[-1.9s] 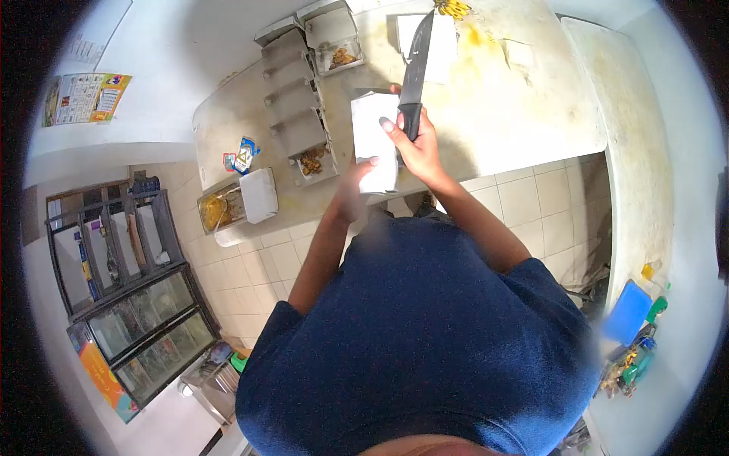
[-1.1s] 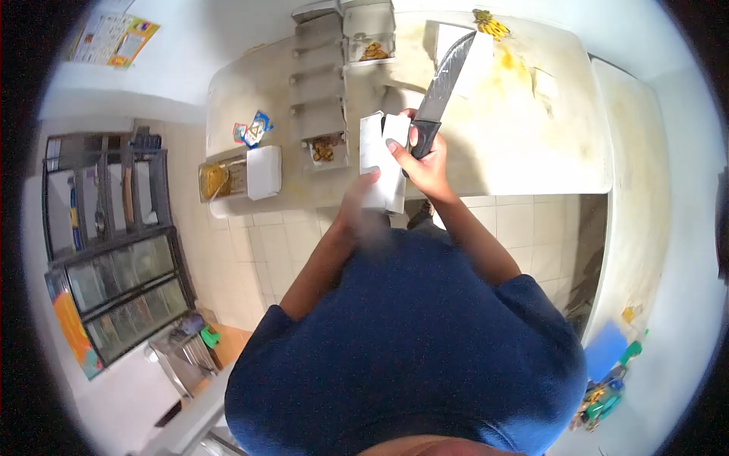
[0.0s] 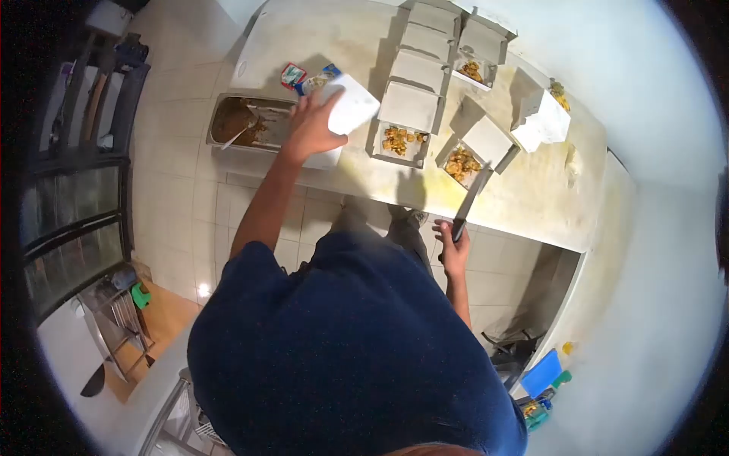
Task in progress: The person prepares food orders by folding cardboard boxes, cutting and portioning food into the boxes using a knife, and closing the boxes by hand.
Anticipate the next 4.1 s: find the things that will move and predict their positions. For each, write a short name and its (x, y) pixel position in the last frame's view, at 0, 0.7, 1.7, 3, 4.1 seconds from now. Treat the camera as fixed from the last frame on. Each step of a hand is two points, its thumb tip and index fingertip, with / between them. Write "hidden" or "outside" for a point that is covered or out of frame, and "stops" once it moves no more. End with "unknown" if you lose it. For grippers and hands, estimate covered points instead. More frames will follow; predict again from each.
black-handled knife: (468, 205) (417, 162) (296, 287) (258, 340) (220, 358)
white cardboard food box: (349, 105) (320, 139) stops
small clear plastic packet: hidden hidden (285, 449) (267, 451) (211, 436)
left hand: (345, 135)/(343, 90) (319, 177)/(284, 153) (310, 308)/(278, 311) (275, 427)/(279, 433) (225, 384)/(224, 384)
right hand: (445, 223)/(442, 223) (413, 197)/(409, 201) (320, 297)/(321, 290) (271, 344)/(273, 336) (245, 374)/(242, 362)

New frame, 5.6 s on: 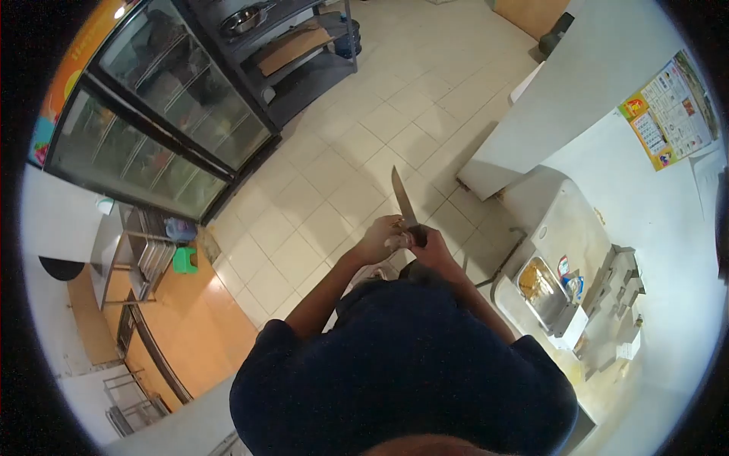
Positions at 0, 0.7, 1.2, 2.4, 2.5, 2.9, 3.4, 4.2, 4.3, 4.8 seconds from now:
black-handled knife: (406, 207) (414, 116) (355, 101) (307, 48) (304, 39) (298, 8) (286, 14) (286, 25) (291, 33) (362, 96)
small clear plastic packet: (398, 237) (404, 102) (333, 85) (292, 32) (289, 24) (292, 1) stops
left hand: (399, 242)/(405, 224) (396, 142)/(396, 138) (354, 120)/(355, 115) (291, 101)/(292, 103) (290, 98)/(290, 101) (286, 83)/(285, 89) (293, 79)/(292, 84) (279, 34)/(271, 33) (285, 39)/(281, 37) (362, 89)/(368, 85)
right hand: (409, 243)/(409, 235) (417, 134)/(421, 145) (353, 111)/(354, 119) (309, 54)/(310, 49) (305, 44)/(306, 39) (298, 14)/(299, 10) (294, 22)/(294, 18) (293, 38)/(296, 36) (297, 49)/(301, 47) (352, 124)/(355, 125)

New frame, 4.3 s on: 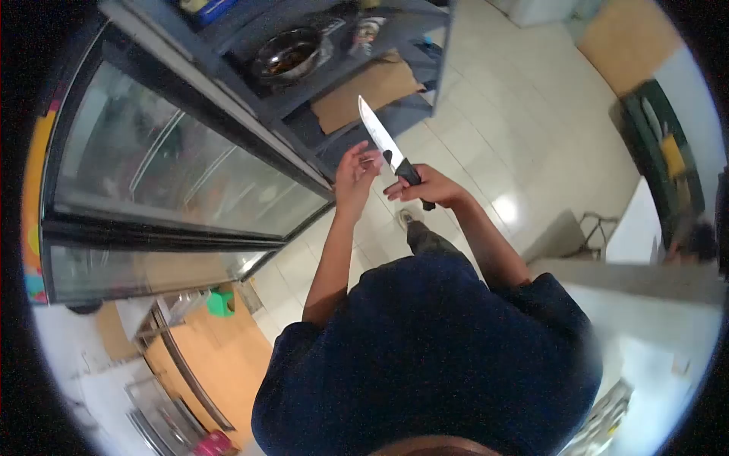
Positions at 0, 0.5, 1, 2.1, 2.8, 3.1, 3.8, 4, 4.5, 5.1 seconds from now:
black-handled knife: (390, 148) (485, 322) (498, 446) outside outside outside outside (581, 454) (579, 452) outside
white cardboard food box: hidden hidden hidden (611, 415) (611, 415) (611, 415) (611, 415) (613, 414) (602, 432) (603, 422)
left hand: (378, 162)/(367, 144) (489, 322)/(497, 312) (505, 446)/(507, 444) outside outside (572, 453)/(571, 449) (596, 430)/(597, 425) (594, 427)/(595, 423) (598, 434)/(599, 427) (600, 420)/(602, 415)
right hand: (402, 196)/(406, 187) (464, 360)/(466, 358) outside/(475, 452) outside outside outside outside outside outside outside

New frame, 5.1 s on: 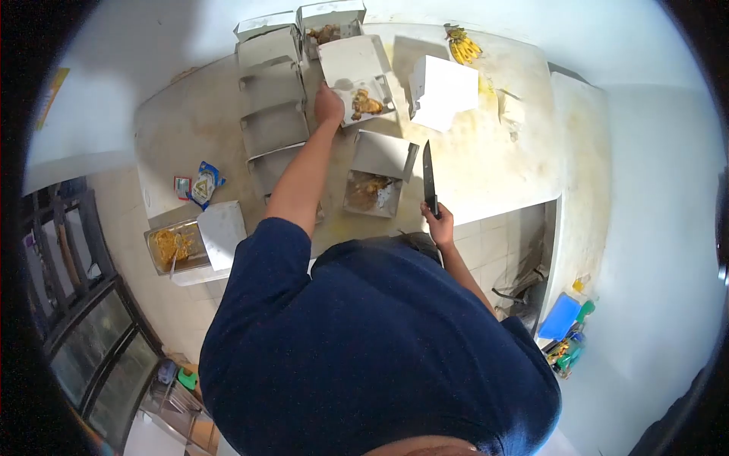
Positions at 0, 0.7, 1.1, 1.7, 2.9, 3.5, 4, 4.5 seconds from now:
black-handled knife: (429, 180) (441, 152) (431, 163) (422, 217) (410, 212) (416, 225) (371, 228) (378, 203)
white cardboard food box: (358, 81) (391, 147) (384, 171) (381, 164) (401, 178) (372, 136) (289, 136) (286, 142)
left hand: (333, 93)/(326, 85) (360, 141)/(361, 126) (364, 166)/(365, 162) (358, 166)/(357, 161) (373, 179)/(374, 169) (352, 149)/(356, 147) (269, 158)/(269, 151) (266, 165)/(269, 157)
right hand: (423, 208)/(424, 208) (427, 158)/(423, 161) (414, 182)/(414, 184) (432, 237)/(436, 235) (424, 234)/(428, 237) (426, 246)/(432, 240) (385, 237)/(388, 227) (383, 225)/(391, 216)

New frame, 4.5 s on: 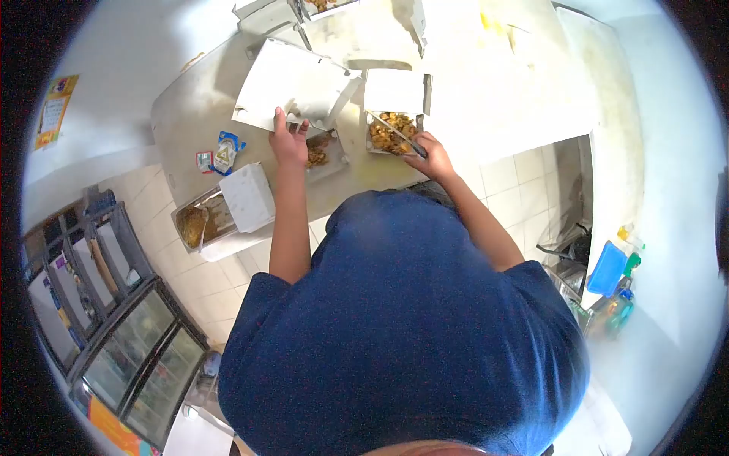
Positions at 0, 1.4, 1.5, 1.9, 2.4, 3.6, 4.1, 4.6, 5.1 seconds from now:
black-handled knife: (400, 136) (431, 142) (438, 142) (460, 141) (499, 92) (494, 153) (515, 158) (514, 151) (503, 149)
white cardboard food box: (296, 87) (372, 116) (394, 115) (377, 111) (438, 132) (449, 179) (454, 179) (454, 185) (460, 185)
left hand: (278, 110)/(282, 105) (374, 147)/(358, 144) (391, 150)/(379, 143) (378, 143)/(369, 139) (420, 130)/(407, 131) (414, 184)/(417, 159) (425, 186)/(423, 169) (430, 193)/(431, 176) (437, 184)/(442, 172)
right hand: (408, 158)/(415, 148) (452, 158)/(459, 153) (455, 158)/(463, 154) (481, 158)/(488, 155) (484, 126)/(487, 129) (486, 203)/(498, 192) (489, 197)/(495, 179) (497, 205)/(501, 186) (491, 180)/(487, 174)

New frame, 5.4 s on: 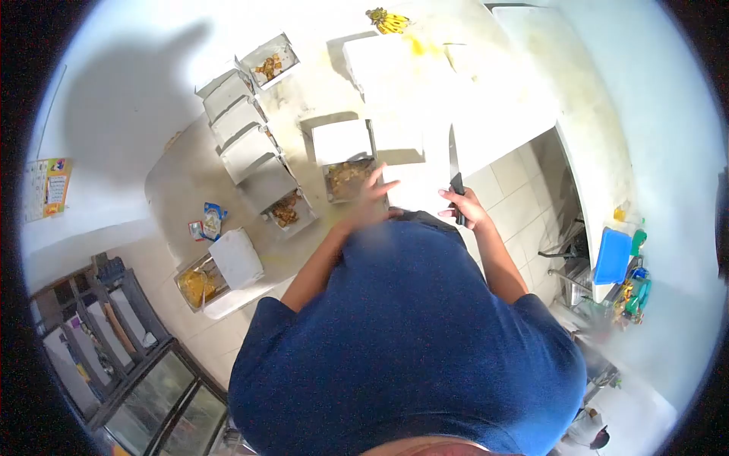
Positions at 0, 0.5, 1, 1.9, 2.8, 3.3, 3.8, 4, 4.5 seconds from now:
black-handled knife: (454, 171) (479, 147) (465, 109) (460, 97) (427, 117) (449, 128) (372, 133) (358, 133) (370, 141)
white cardboard food box: (415, 187) (437, 141) (408, 117) stops
white cardboard food box: (269, 63) (269, 63) (269, 63) (277, 67) (316, 104) (298, 89) (296, 119) (316, 141) (331, 146)
left hand: (400, 215)/(398, 179) (353, 177)/(352, 162) (298, 124)/(299, 118) (290, 92)/(287, 91) (300, 115)/(284, 115) (271, 100)/(267, 99) (265, 132)/(268, 135) (282, 145)/(284, 145) (298, 145)/(301, 143)
right hand: (441, 190)/(448, 193) (454, 155)/(460, 157) (445, 114)/(447, 121) (450, 107)/(449, 116) (428, 137)/(432, 141) (444, 147)/(448, 155) (393, 153)/(402, 152) (385, 146)/(400, 143) (398, 157)/(410, 153)

